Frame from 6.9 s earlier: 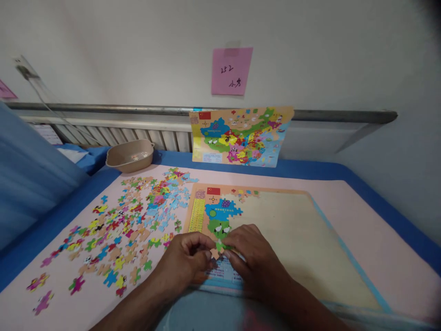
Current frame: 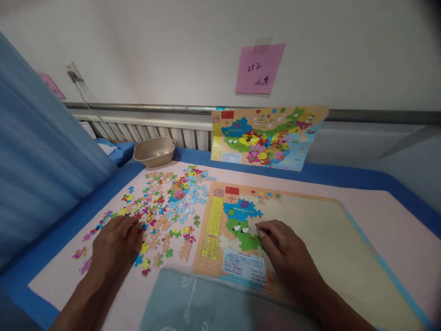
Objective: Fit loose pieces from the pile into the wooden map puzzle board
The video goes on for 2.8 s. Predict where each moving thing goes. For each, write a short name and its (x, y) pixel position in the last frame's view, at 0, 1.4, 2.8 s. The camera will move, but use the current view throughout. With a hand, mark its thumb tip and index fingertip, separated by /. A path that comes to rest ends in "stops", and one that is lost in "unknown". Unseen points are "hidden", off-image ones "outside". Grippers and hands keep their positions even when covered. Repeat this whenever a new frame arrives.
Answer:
left hand: (138, 226)/(139, 226) (170, 221)/(170, 225) unknown

